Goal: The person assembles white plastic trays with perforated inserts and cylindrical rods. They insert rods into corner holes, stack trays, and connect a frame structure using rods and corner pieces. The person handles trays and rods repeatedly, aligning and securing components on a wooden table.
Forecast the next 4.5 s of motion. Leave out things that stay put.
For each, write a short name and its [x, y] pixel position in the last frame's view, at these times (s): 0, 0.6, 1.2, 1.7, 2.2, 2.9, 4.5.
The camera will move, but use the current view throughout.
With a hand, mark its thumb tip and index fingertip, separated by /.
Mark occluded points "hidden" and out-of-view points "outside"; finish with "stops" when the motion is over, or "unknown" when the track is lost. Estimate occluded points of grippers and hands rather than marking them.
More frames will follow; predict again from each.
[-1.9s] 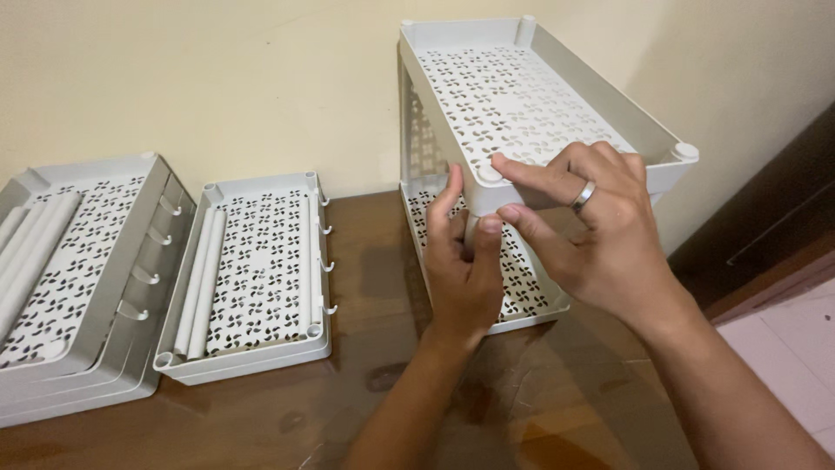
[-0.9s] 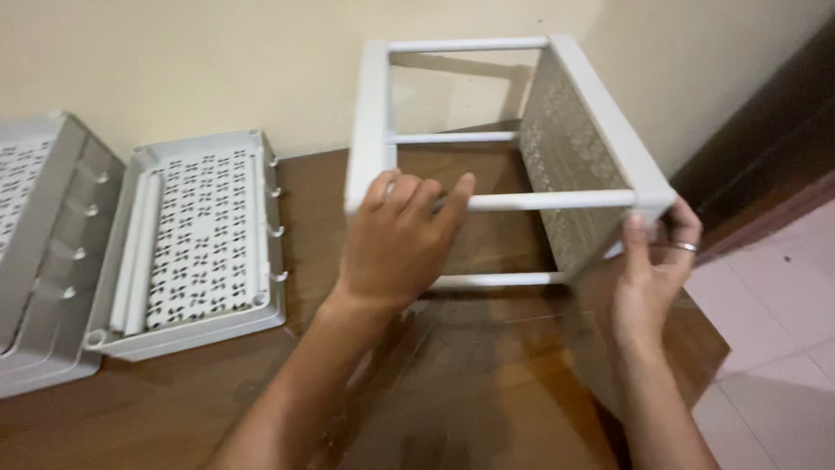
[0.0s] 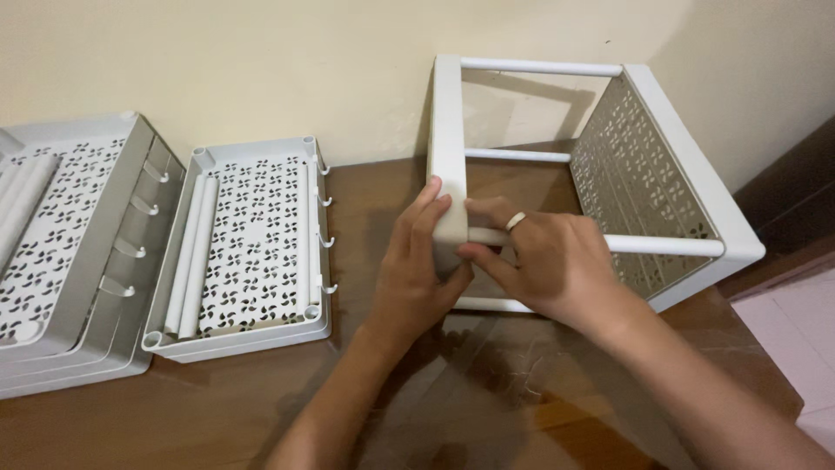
white perforated tray with four rod legs: [648, 183] [655, 192] [658, 191] [652, 192] [660, 190] [663, 169] [709, 185]
white perforated plastic tray: [446, 176] [452, 179] [442, 183] [447, 180] [445, 185] [440, 167] [432, 188]
left hand: [468, 256]/[443, 198] [480, 262]/[451, 202] [475, 273]/[446, 206] [474, 265]/[459, 216] [462, 245]/[455, 214] [458, 193]/[413, 111] [448, 253]/[397, 199]
right hand: [460, 250]/[473, 204] [468, 259]/[468, 201] [485, 261]/[488, 256] [471, 264]/[481, 232] [525, 254]/[531, 242] [517, 278]/[530, 258] unknown

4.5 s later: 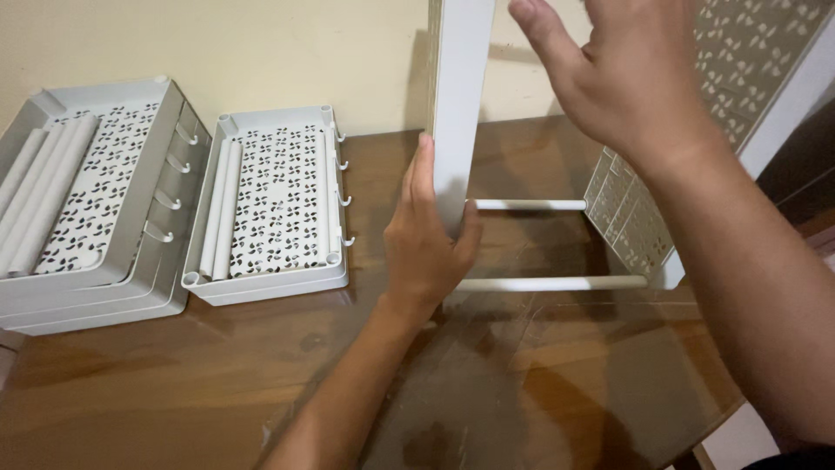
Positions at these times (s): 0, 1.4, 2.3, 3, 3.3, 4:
white perforated tray with four rod legs: [718, 111] [711, 98] [686, 93] [705, 93] [715, 93] [765, 80]
white perforated plastic tray: [454, 131] [437, 116] [430, 115] [443, 119] [436, 117] [438, 128]
left hand: [468, 199]/[422, 141] [469, 116]/[428, 10] [467, 102]/[448, 28] [488, 105]/[457, 35] [474, 107]/[464, 19] [512, 121]/[562, 86]

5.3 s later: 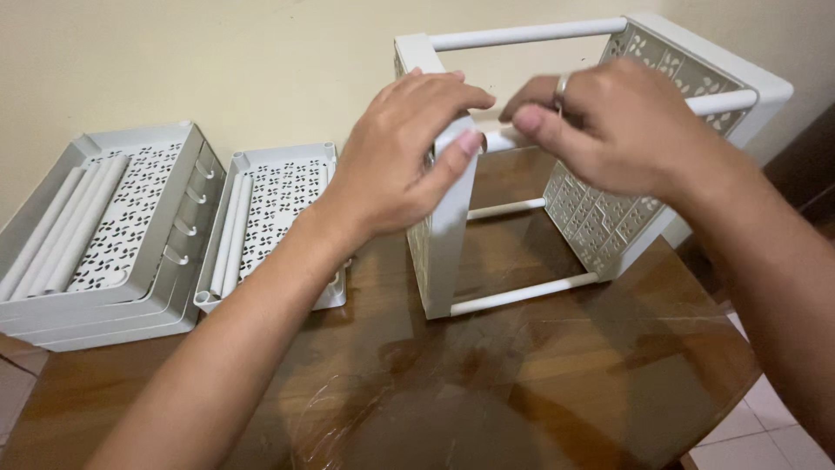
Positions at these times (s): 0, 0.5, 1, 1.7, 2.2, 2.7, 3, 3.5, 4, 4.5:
white perforated tray with four rod legs: [646, 163] [633, 175] [635, 172] [616, 178] [586, 195] [599, 198] [597, 202] [590, 201] stops
white perforated plastic tray: [433, 189] [433, 192] [436, 190] [406, 192] [414, 204] [419, 212] [421, 217] [412, 219] stops
left hand: [476, 133]/[487, 97] [442, 49]/[428, 29] [446, 65]/[426, 62] [430, 168]/[430, 138] [454, 278]/[455, 251] [465, 306]/[457, 270] [468, 315]/[467, 286] [463, 315]/[459, 264] [475, 311]/[459, 272] [467, 304]/[457, 270]
right hand: [522, 120]/[526, 117] [479, 70]/[490, 36] [482, 62]/[485, 42] [486, 159]/[498, 143] [474, 270]/[486, 248] [464, 299]/[482, 274] [474, 314]/[502, 290] [455, 316]/[478, 287] [449, 322]/[469, 287] [450, 321]/[479, 283]

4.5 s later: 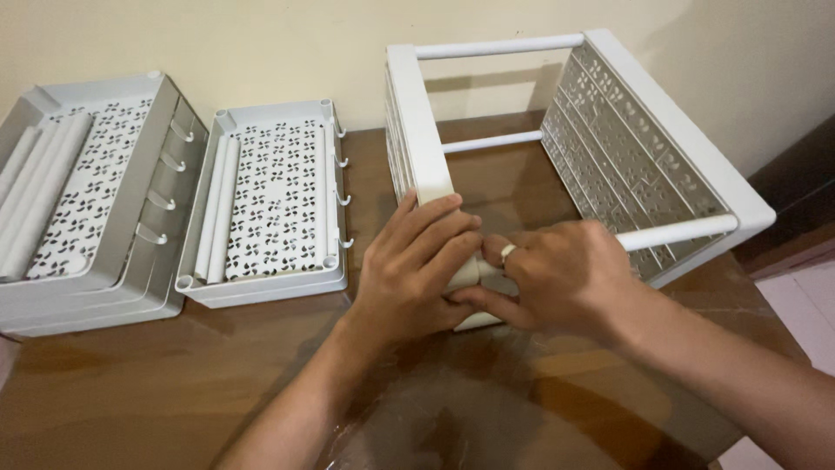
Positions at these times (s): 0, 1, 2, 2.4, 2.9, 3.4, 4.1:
white perforated tray with four rod legs: [639, 157] [649, 144] [652, 150] [652, 150] [623, 144] [626, 145] [778, 83]
white perforated plastic tray: [421, 176] [427, 177] [434, 197] [432, 211] [437, 200] [427, 192] [421, 123]
left hand: [481, 275]/[474, 237] [487, 279]/[485, 241] [458, 203]/[465, 174] [440, 85]/[430, 57] [431, 46]/[409, 22] [432, 22]/[425, 4] [480, 81]/[503, 32]
right hand: [461, 294]/[494, 250] [494, 286]/[512, 262] [511, 222]/[521, 227] [469, 103]/[484, 84] [461, 42]/[461, 0] [472, 21]/[480, 14] [550, 80]/[566, 51]

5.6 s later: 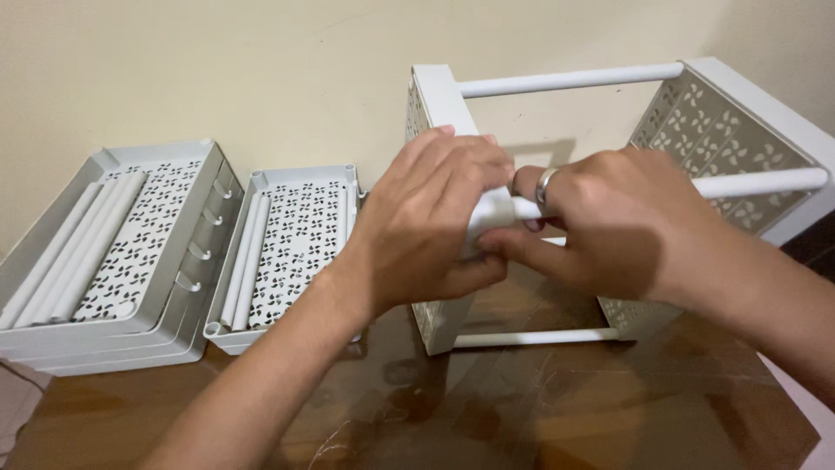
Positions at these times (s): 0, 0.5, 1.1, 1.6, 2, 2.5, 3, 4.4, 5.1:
white perforated tray with four rod legs: [698, 189] [693, 180] [713, 184] [727, 181] [715, 173] [691, 188] [501, 312] stops
white perforated plastic tray: [444, 215] [450, 218] [455, 215] [455, 220] [452, 235] [410, 253] [345, 291] [323, 272] [282, 283]
left hand: [500, 237]/[498, 173] [513, 238]/[502, 169] [520, 232]/[517, 195] [551, 260]/[530, 240] [501, 271]/[515, 239] [451, 258]/[432, 249] [329, 308]/[307, 312] [324, 374]/[300, 372] [226, 349]/[208, 331]
right hand: [483, 238]/[512, 197] [483, 240]/[520, 203] [525, 237]/[556, 221] [548, 254]/[560, 239] [560, 246]/[588, 228] [533, 225]/[574, 208] [449, 314]/[457, 278] [388, 310]/[395, 292] [346, 295]/[361, 258]

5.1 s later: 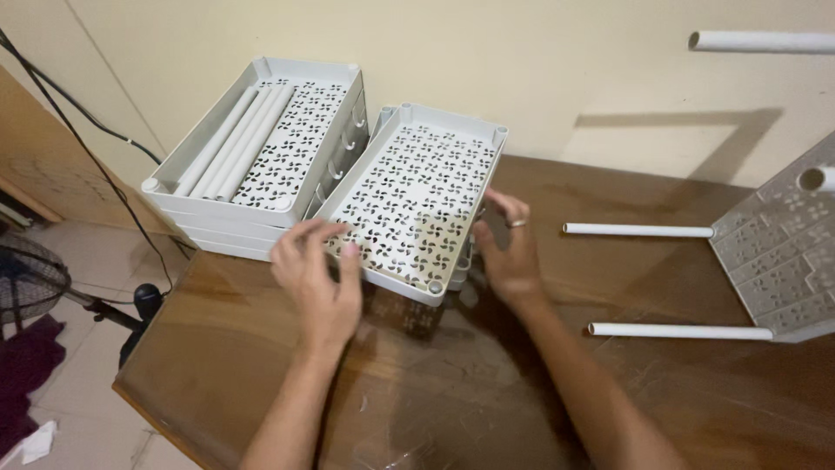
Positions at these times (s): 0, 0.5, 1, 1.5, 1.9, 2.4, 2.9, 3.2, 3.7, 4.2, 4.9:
white perforated tray with four rod legs: [789, 248] [789, 248] [789, 248] [789, 248] [789, 248] [789, 248] [789, 248] [789, 248] [789, 248] [789, 248] outside
white perforated plastic tray: [416, 200] [410, 197] [407, 186] [408, 182] [412, 183] [409, 180] stops
left hand: [364, 248]/[349, 229] [346, 242]/[314, 230] [335, 240]/[320, 224] [334, 239]/[322, 221] [336, 243]/[326, 223] [336, 240]/[326, 222] [334, 239]/[327, 219] [323, 242]/[324, 220] [361, 250]/[347, 221] [560, 264]/[579, 222] [821, 211]/outside
right hand: [475, 225]/[491, 192] [446, 297]/[471, 209] [448, 265]/[466, 212] [447, 266]/[465, 231] [444, 265]/[466, 232] [440, 269]/[464, 227] [442, 263]/[464, 214] [443, 265]/[467, 212] [451, 258]/[479, 201] [583, 250]/[600, 218] outside

